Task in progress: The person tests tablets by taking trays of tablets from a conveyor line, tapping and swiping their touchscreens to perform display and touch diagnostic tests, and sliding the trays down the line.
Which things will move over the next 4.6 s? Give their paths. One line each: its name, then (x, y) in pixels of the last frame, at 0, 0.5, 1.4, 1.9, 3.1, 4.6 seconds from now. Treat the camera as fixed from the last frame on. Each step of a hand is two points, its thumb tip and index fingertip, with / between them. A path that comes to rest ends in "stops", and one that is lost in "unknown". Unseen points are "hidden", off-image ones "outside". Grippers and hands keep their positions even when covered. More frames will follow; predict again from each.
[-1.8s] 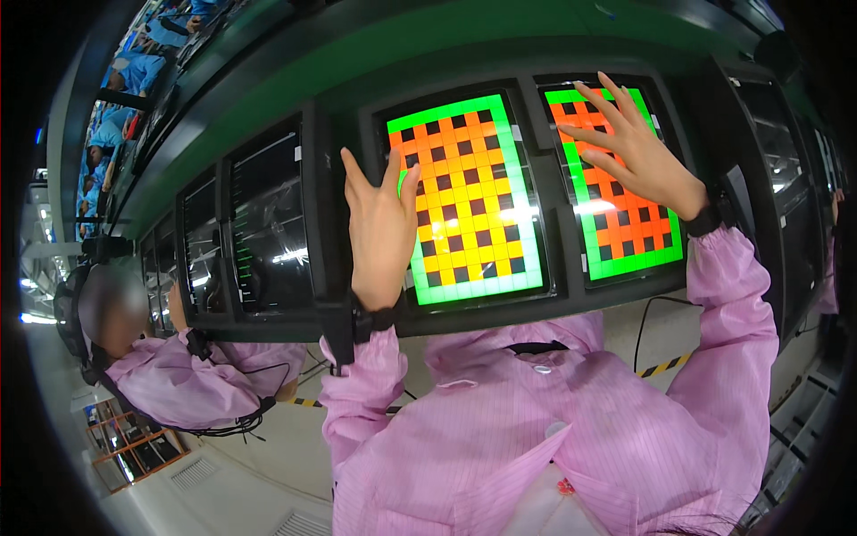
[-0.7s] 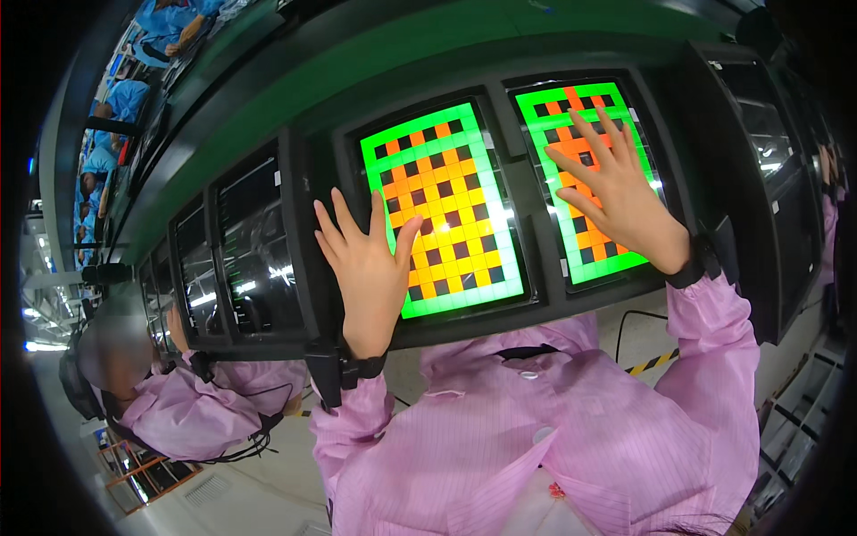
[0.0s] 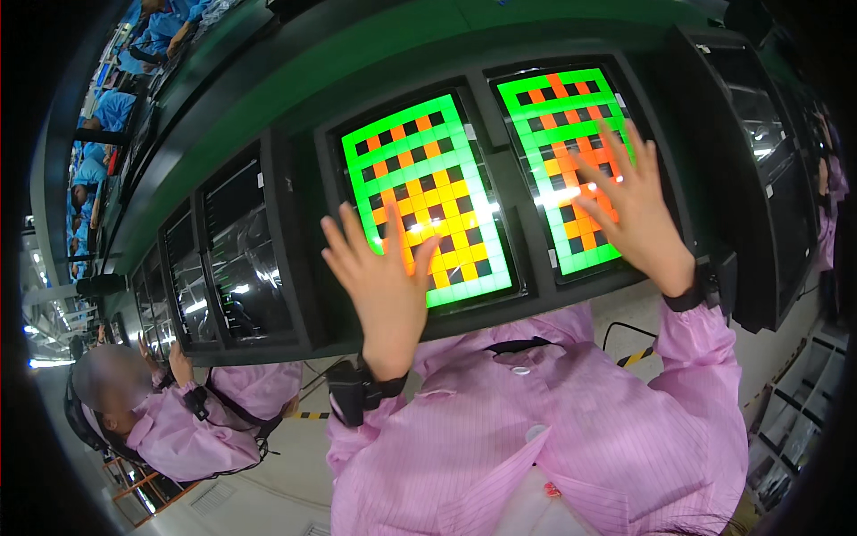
left hand: (436, 242)/(395, 202) (434, 272)/(384, 236) (483, 271)/(459, 215) (400, 174)/(373, 142) (431, 218)/(416, 179) (471, 314)/(475, 267)
right hand: (580, 200)/(579, 156) (580, 233)/(576, 192) (628, 189)/(629, 152) (554, 129)/(540, 97) (601, 162)/(584, 134) (639, 244)/(626, 212)

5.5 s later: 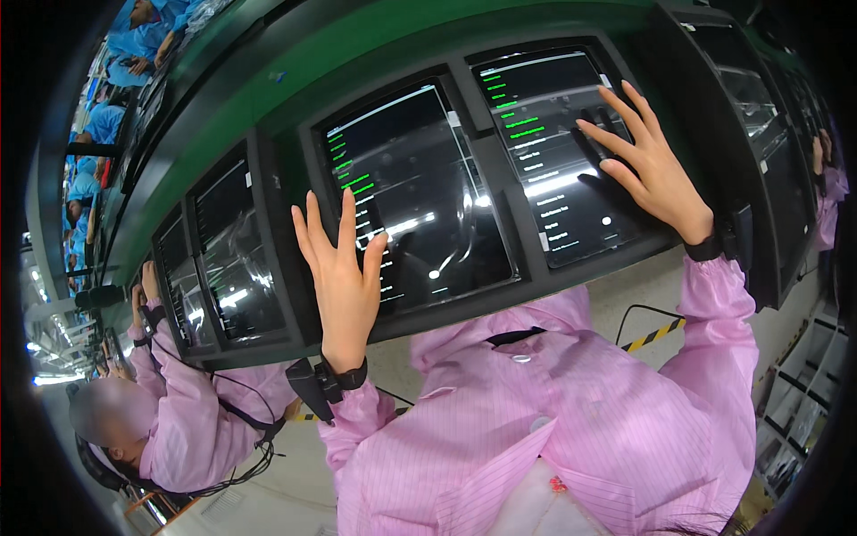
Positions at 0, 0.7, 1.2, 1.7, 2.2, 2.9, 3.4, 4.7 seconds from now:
left hand: (382, 236)/(352, 193) (395, 231)/(351, 178) (414, 218)/(404, 170) (368, 196)/(346, 156) (361, 216)/(321, 198) (336, 212)/(313, 199) (337, 217)/(312, 203) (380, 223)/(319, 201)
right hand: (606, 162)/(586, 126) (599, 165)/(585, 111) (586, 157)/(561, 106) (591, 189)/(568, 151) (604, 174)/(586, 132) (606, 165)/(631, 81) (605, 166)/(630, 82) (580, 277)/(564, 227)

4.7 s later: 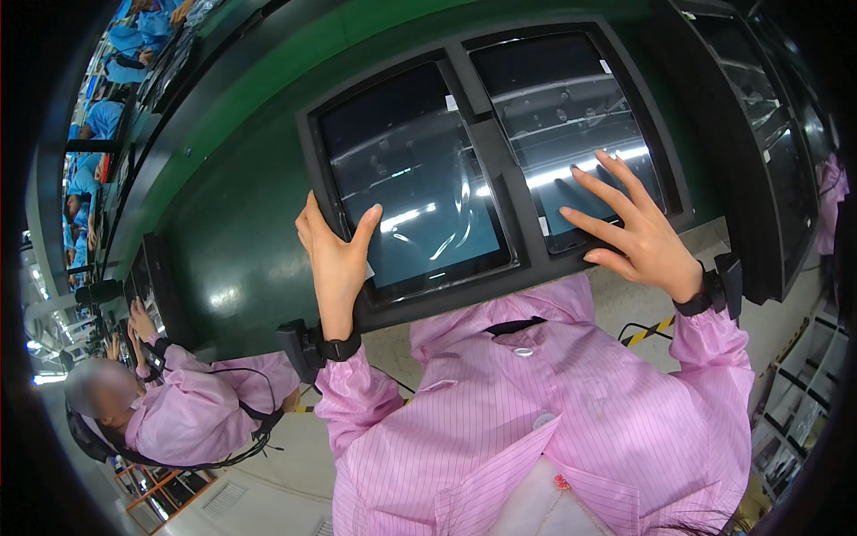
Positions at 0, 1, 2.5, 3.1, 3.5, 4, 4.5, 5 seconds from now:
black foam tray with two tablets: (495, 157) (495, 157) (480, 160) (482, 163) (500, 167) (518, 153) stops
left hand: (378, 210)/(315, 188) (377, 268)/(333, 224) unknown
right hand: (583, 265)/(567, 214) (644, 174)/(629, 137) (631, 138)/(631, 83) (617, 160)/(603, 102) (647, 152)/(620, 90) (744, 133)/(737, 92) (828, 195)/(834, 200) unknown

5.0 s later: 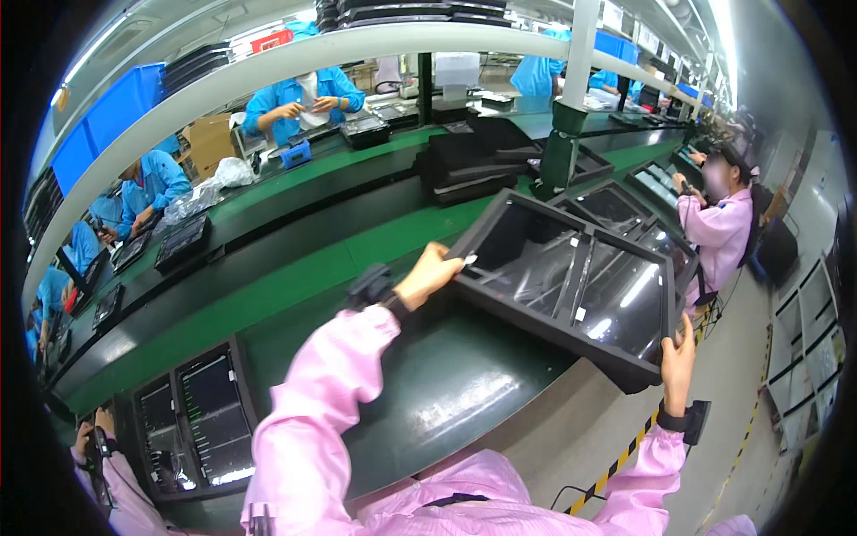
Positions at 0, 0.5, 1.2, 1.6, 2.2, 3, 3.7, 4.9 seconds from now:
black foam tray with two tablets: (578, 277) (398, 365) (393, 381) stops
left hand: (459, 261)/(453, 257) (293, 459)/(280, 426) (364, 325)/(344, 308) (361, 325)/(346, 310) (335, 316)/(326, 302) (344, 472)/(334, 432) (317, 409)/(304, 372) (308, 429)/(297, 393)
right hand: (667, 341)/(683, 314) (546, 361)/(547, 338) (483, 321)/(481, 301) (469, 315)/(476, 291) (464, 305)/(469, 291) (496, 366)/(497, 360) (490, 421)/(470, 405) (468, 362)/(449, 342)

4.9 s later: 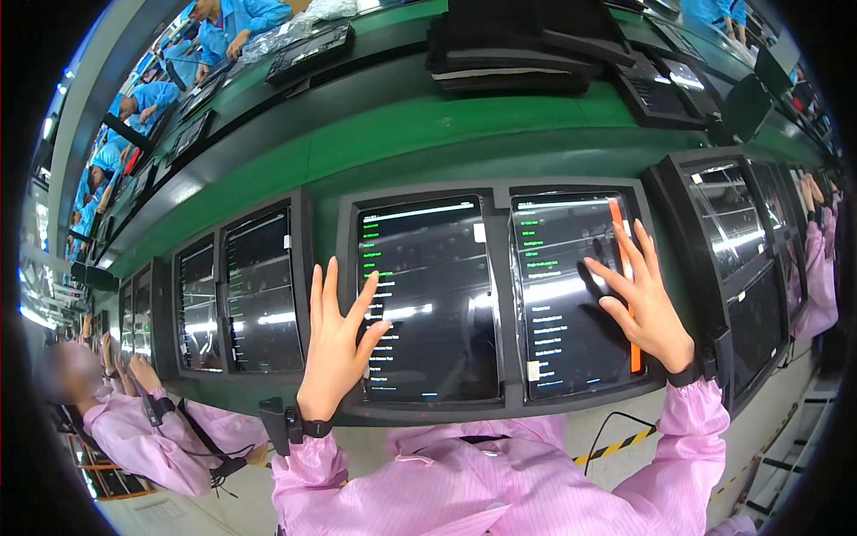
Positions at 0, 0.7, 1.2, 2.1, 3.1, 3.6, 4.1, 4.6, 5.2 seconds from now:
left hand: (376, 326)/(374, 279) (379, 257)/(361, 216) (425, 255)/(412, 211) (479, 280)/(470, 226) (469, 433)/(485, 383) (384, 423)/(381, 379) (377, 358)/(372, 319) (373, 335)/(371, 297) (380, 258)/(361, 223)
right hand: (600, 300)/(590, 266) (533, 245)/(526, 206) (565, 235)/(561, 201) (623, 265)/(621, 236) (597, 410)/(594, 375) (568, 415)/(559, 375) (564, 365)/(553, 325) (565, 383)/(550, 343) (542, 248)/(537, 210)

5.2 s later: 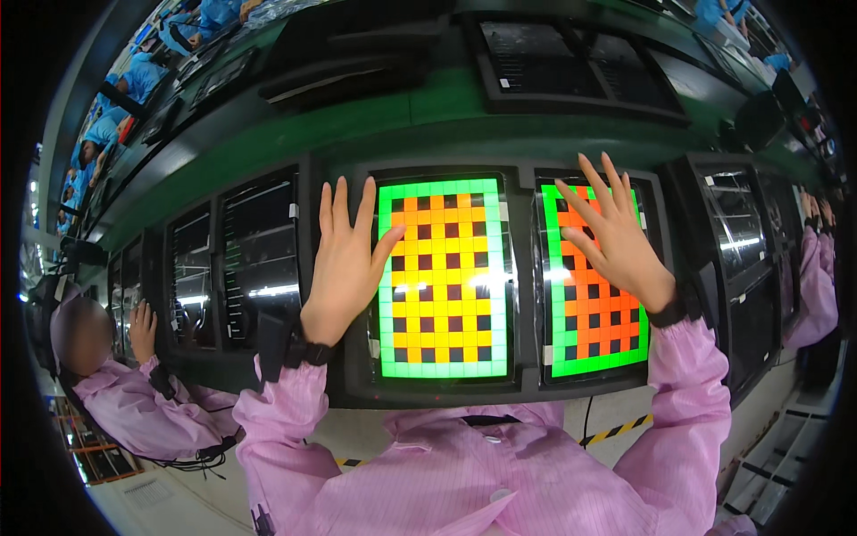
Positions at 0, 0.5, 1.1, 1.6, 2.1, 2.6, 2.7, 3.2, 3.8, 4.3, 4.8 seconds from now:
black foam tray with two tablets: (581, 63) (581, 63) (581, 63) (581, 63) (581, 63) (581, 63) (581, 63) (581, 63) (455, 62) (480, 53) (735, 214)
left hand: (394, 232)/(375, 194) (480, 266)/(471, 216) (478, 295)/(461, 240) (477, 331)/(458, 274) (473, 356)/(461, 305) (461, 383)/(449, 331) (475, 386)/(467, 328) (390, 315)/(363, 257) (357, 100)/(337, 108) (342, 70)/(326, 69) (641, 102)/(625, 89)
right hand: (561, 232)/(558, 193) (617, 248)/(632, 217) (618, 277)/(639, 242) (616, 307)/(638, 268) (617, 328)/(637, 291) (610, 352)/(627, 312) (632, 341)/(653, 304) (632, 344)/(647, 311) (579, 89)/(602, 78) (623, 90)/(627, 41) (769, 366)/(806, 334)

